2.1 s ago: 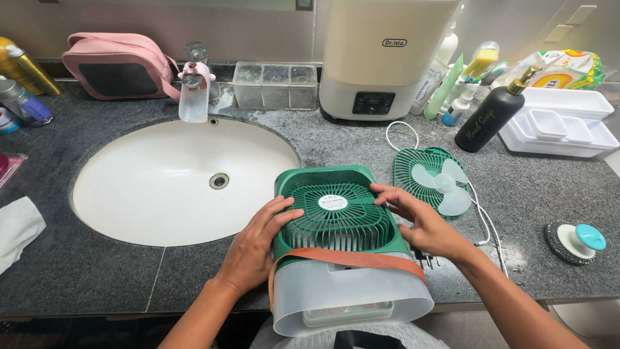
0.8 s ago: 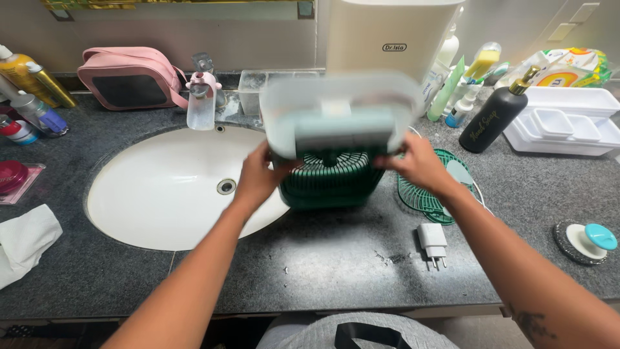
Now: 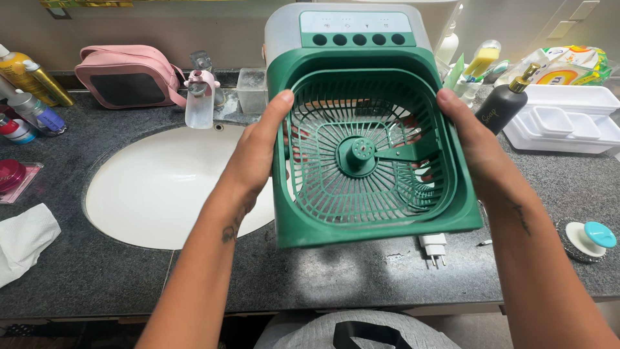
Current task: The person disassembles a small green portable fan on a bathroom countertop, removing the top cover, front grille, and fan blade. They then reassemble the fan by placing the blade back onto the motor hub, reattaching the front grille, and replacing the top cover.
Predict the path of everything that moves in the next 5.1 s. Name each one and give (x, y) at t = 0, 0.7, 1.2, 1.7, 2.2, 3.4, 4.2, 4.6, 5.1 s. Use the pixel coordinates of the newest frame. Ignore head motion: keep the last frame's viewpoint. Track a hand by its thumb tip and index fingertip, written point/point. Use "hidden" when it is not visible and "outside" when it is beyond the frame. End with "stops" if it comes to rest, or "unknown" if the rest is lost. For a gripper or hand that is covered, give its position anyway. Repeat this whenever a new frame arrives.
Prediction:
green portable fan body: (363, 131) (354, 143) (375, 188) (366, 162) (338, 200) (348, 203) stops
translucent three-blade fan propeller: (453, 179) (453, 179) (453, 179) (453, 179) (453, 179) (453, 179) (456, 172) (369, 183) (353, 196)
left hand: (284, 95)/(311, 129) (288, 137)/(301, 144) (300, 205)/(303, 157) (299, 212)/(294, 180) (288, 185)/(301, 200) (304, 189)/(304, 194) (306, 193)/(290, 187) (327, 186)/(326, 186) (362, 189)/(359, 185)
right hand: (446, 93)/(413, 105) (426, 160)/(409, 158) (425, 183)/(416, 145) (417, 182)/(414, 149) (383, 183)/(377, 200) (421, 188)/(422, 182) (481, 190)/(478, 190) (406, 193)/(400, 191) (370, 215)/(363, 174)

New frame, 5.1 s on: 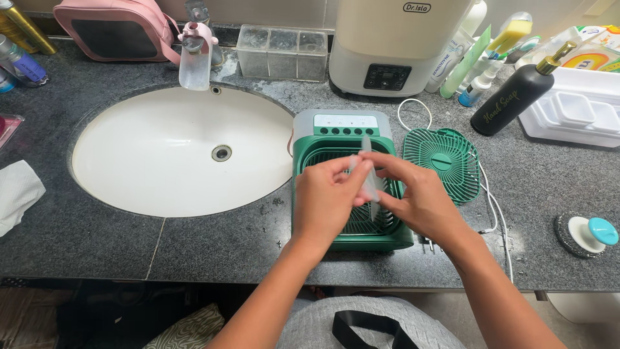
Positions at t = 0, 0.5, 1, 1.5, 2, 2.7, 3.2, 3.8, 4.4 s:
translucent three-blade fan propeller: (368, 178) (373, 167) (333, 195) (335, 195) (330, 197) (330, 196) (344, 176) (324, 201) (328, 198)
left hand: (367, 168)/(363, 163) (313, 148)/(313, 144) (309, 198)/(292, 170) (309, 200)/(296, 170) stops
right hand: (373, 196)/(368, 152) (395, 162)/(376, 144) (351, 207)/(340, 179) (348, 210)/(337, 183) (346, 214)/(332, 188) (345, 210)/(340, 170) (364, 178)/(359, 167) (347, 210)/(342, 178) (346, 210)/(343, 178)

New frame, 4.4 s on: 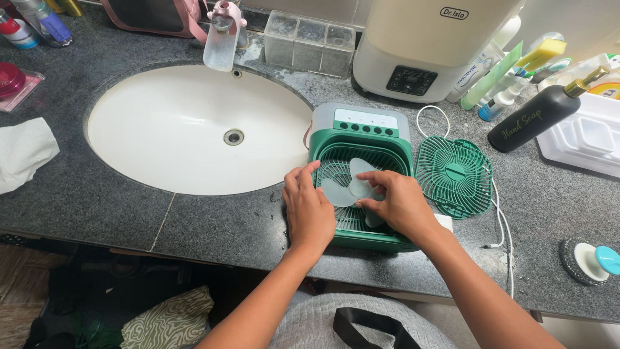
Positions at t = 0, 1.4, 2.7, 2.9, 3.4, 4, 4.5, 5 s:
green portable fan body: (360, 178) (362, 177) (362, 178) (362, 178) (362, 179) (384, 127) (394, 80) (402, 85)
translucent three-blade fan propeller: (356, 190) (363, 189) (362, 189) (362, 189) (362, 188) (382, 148) (389, 108) (395, 117)
left hand: (321, 193)/(315, 164) (314, 191)/(313, 162) (314, 191)/(315, 164) (314, 190)/(315, 164) (314, 185)/(307, 164) (324, 145)/(328, 147) (322, 102)/(329, 96) (334, 110)/(341, 90)
right hand: (358, 208)/(359, 175) (402, 189)/(402, 174) (374, 210)/(376, 201) (376, 211)/(380, 195) (392, 180)/(399, 195) (452, 153)/(457, 130) (428, 156)/(438, 119) (434, 133)/(431, 101)

